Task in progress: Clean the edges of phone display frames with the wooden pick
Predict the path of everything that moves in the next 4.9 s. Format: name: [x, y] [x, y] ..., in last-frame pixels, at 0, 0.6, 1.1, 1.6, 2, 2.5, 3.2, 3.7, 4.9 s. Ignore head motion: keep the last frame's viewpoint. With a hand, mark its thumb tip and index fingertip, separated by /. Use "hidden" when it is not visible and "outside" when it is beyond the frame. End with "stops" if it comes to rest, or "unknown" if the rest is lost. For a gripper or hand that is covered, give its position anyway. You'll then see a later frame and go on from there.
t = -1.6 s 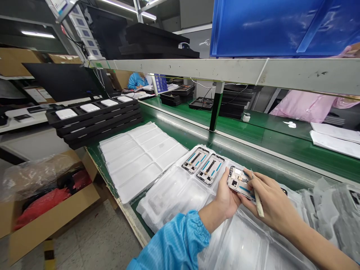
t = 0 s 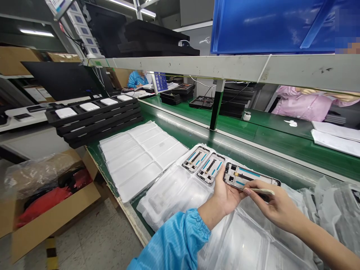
wooden pick: [262, 192] [257, 193] outside hidden outside [296, 188] [219, 155] [220, 150] hidden
phone display frame: [251, 181] [244, 183] [341, 193] outside outside hidden hidden hidden hidden
left hand: [224, 165]/[241, 168] [229, 168]/[242, 170] [233, 173]/[242, 175] [233, 173]/[242, 175] [233, 173]/[241, 175] [236, 177]/[244, 180] [236, 179]/[241, 179] stops
right hand: [247, 191]/[245, 194] [243, 196]/[246, 182] [349, 218]/[359, 204] outside outside [272, 183]/[281, 184] [220, 157]/[217, 154] [212, 150]/[217, 152] [212, 150]/[216, 152]

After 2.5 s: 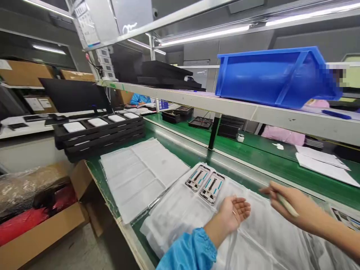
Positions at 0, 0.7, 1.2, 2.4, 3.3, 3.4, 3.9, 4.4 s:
wooden pick: [286, 204] [219, 174] [220, 169] hidden hidden hidden hidden [248, 225]
phone display frame: [212, 187] [212, 187] [211, 188] [210, 190] [253, 191] [255, 194] [257, 196] [253, 191]
small white strip: [234, 213] hidden hidden hidden [233, 208] [232, 206] stops
left hand: [236, 196]/[244, 198] [236, 197]/[240, 197] [236, 197]/[239, 197] [235, 195]/[240, 196] [240, 196]/[242, 194] [242, 197]/[242, 190] [237, 185]/[240, 189] [235, 185]/[243, 191]
right hand: [267, 200]/[274, 201] [220, 175]/[217, 173] [213, 169]/[217, 171] [213, 169]/[217, 171] [266, 184]/[277, 189] [270, 192]/[281, 198] [269, 191]/[273, 197] [243, 216]/[241, 219]

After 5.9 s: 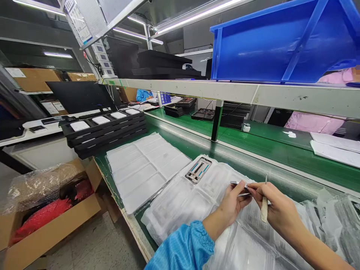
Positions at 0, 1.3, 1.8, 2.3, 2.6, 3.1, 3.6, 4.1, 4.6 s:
wooden pick: [264, 204] [264, 203] [261, 206] [264, 205] [268, 204] [255, 215] [253, 212] [250, 212] [250, 213]
phone display frame: [243, 189] [243, 189] [241, 189] [244, 188] [245, 188] [256, 197] [255, 194] stops
left hand: [242, 181]/[246, 186] [241, 179]/[245, 187] [242, 180]/[240, 186] [240, 179]/[246, 186] [240, 180]/[242, 185] [235, 177]/[241, 182] [234, 177]/[242, 182] stops
right hand: [253, 191]/[260, 204] [254, 191]/[263, 202] [255, 195]/[254, 203] [252, 192]/[259, 202] [248, 190]/[265, 200] [244, 199]/[251, 209] [246, 201]/[246, 206] [246, 203]/[245, 208] [245, 204]/[246, 208]

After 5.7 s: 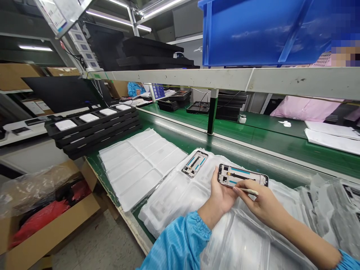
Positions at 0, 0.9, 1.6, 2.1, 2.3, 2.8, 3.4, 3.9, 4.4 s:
wooden pick: [248, 191] [249, 192] [246, 197] [247, 204] [248, 194] [249, 194] [248, 202] [245, 203] [249, 194]
right hand: [237, 188]/[235, 191] [235, 189]/[237, 194] [236, 194]/[233, 195] [243, 201]/[231, 201] [235, 192]/[233, 193] [236, 193]/[233, 193] [239, 198]/[230, 197] [240, 199]/[231, 199] [236, 192]/[232, 191]

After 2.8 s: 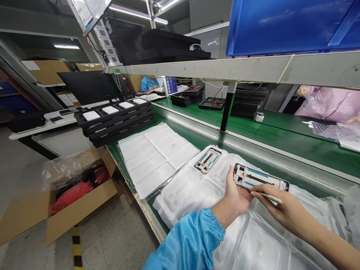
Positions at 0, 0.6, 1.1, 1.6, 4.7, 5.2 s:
wooden pick: [270, 197] [269, 206] [265, 207] [271, 198] [314, 212] [217, 151]
left hand: [231, 165]/[249, 167] [230, 166]/[251, 168] [230, 165]/[253, 170] [232, 166]/[249, 168] [257, 183]/[264, 184] unknown
right hand: [256, 195]/[251, 195] [258, 200]/[248, 198] [259, 202]/[248, 200] [256, 194]/[250, 192] [277, 211]/[289, 214] [215, 152]/[215, 151]

